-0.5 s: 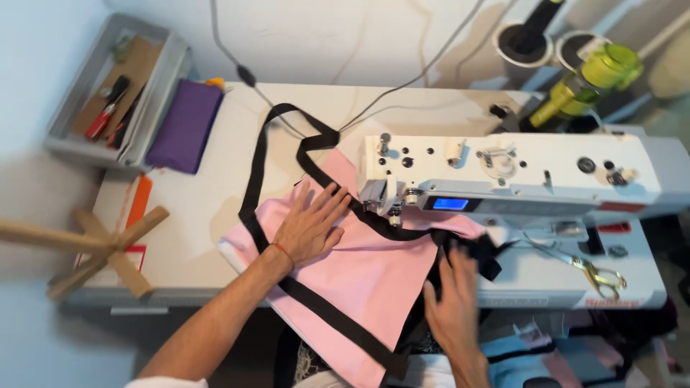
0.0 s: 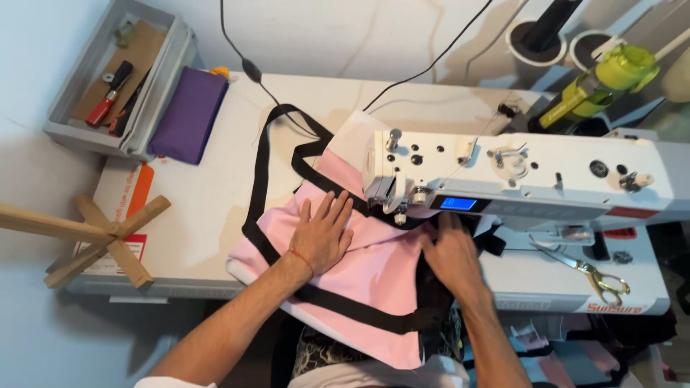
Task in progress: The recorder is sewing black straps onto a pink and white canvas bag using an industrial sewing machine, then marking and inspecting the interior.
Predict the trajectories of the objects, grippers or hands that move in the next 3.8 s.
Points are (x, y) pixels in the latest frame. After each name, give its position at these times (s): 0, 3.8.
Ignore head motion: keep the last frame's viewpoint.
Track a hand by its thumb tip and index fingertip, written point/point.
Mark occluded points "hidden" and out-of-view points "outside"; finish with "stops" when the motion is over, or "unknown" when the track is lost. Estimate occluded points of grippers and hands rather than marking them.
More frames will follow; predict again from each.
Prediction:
pink and white canvas bag with black straps: (364, 248) (398, 241)
left hand: (351, 231)/(348, 198) (380, 269)/(371, 214)
right hand: (423, 230)/(440, 216) (441, 347)/(423, 319)

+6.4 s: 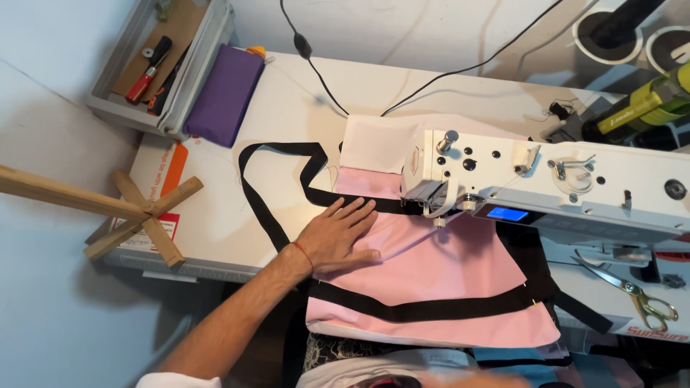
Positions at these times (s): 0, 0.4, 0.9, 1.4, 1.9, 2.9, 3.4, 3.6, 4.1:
pink and white canvas bag with black straps: (426, 239) (425, 242) (422, 239) (418, 237) (415, 234) (415, 229) stops
left hand: (378, 252)/(372, 210) (358, 238)/(364, 199) (376, 239)/(385, 209) (389, 251)/(391, 213) (388, 252)/(390, 211) (388, 248)/(391, 207) (387, 245)/(391, 207) stops

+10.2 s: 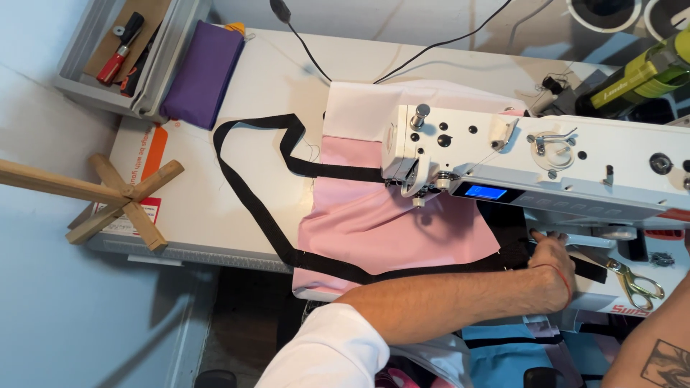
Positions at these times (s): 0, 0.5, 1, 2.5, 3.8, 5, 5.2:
pink and white canvas bag with black straps: (404, 210) (404, 210) (404, 210) (375, 177) (379, 181) (370, 171) (370, 172)
left hand: (546, 289)/(564, 266) outside/(582, 350) (338, 118)/(344, 117) (344, 214)/(339, 194) (363, 197)/(357, 195) (317, 175)/(314, 172) (315, 180)/(312, 176)

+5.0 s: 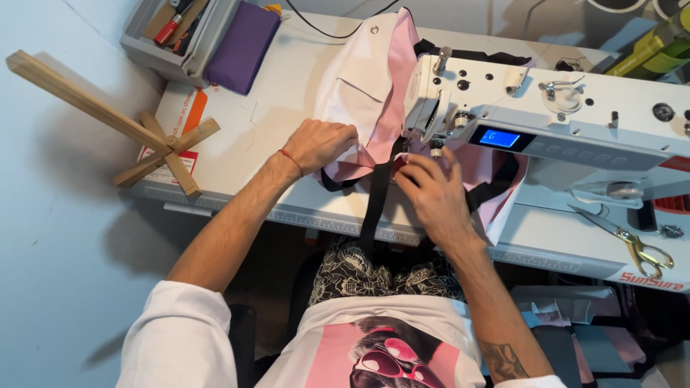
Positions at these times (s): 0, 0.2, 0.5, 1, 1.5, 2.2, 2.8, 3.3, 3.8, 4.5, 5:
pink and white canvas bag with black straps: (404, 135) (405, 134) (400, 145) (395, 141) (400, 135) (427, 149) (431, 149) (429, 144) (426, 146) (419, 151) (406, 154)
small yellow-handled seam ripper: hidden hidden hidden hidden hidden hidden hidden hidden (660, 341) (403, 214) (401, 206)
left hand: (351, 143)/(348, 141) (349, 147)/(346, 145) (341, 192)/(344, 190) (338, 193)/(342, 190) (346, 181)/(347, 179) (384, 225)/(378, 213) (388, 223)/(384, 209) (400, 220)/(396, 206) (393, 215)/(394, 207) (388, 197)/(387, 193) (389, 194)/(388, 192)
right hand: (414, 190)/(400, 175) (413, 205)/(403, 187) (419, 236)/(416, 216) (441, 219)/(432, 201) (451, 189)/(452, 179) (533, 316)/(534, 284) (669, 214)/(679, 205) unknown

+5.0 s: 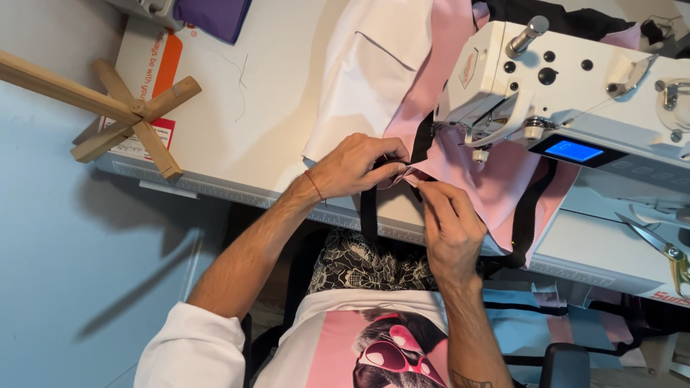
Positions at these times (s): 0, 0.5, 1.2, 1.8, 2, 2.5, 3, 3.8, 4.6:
left hand: (403, 168)/(402, 163) (402, 172)/(405, 164) (398, 173)/(404, 166) (397, 175)/(400, 167) (393, 189)/(395, 176) (394, 184)/(397, 172) (390, 183)/(397, 172) (393, 181)/(395, 168) (388, 183)/(391, 168)
right hand: (425, 198)/(423, 183) (429, 192)/(422, 175) (416, 185)/(412, 175) (425, 202)/(417, 192) (423, 204)/(425, 188) (419, 198)/(418, 187) (417, 195)/(415, 183) (418, 199)/(419, 191) (418, 201)/(418, 191)

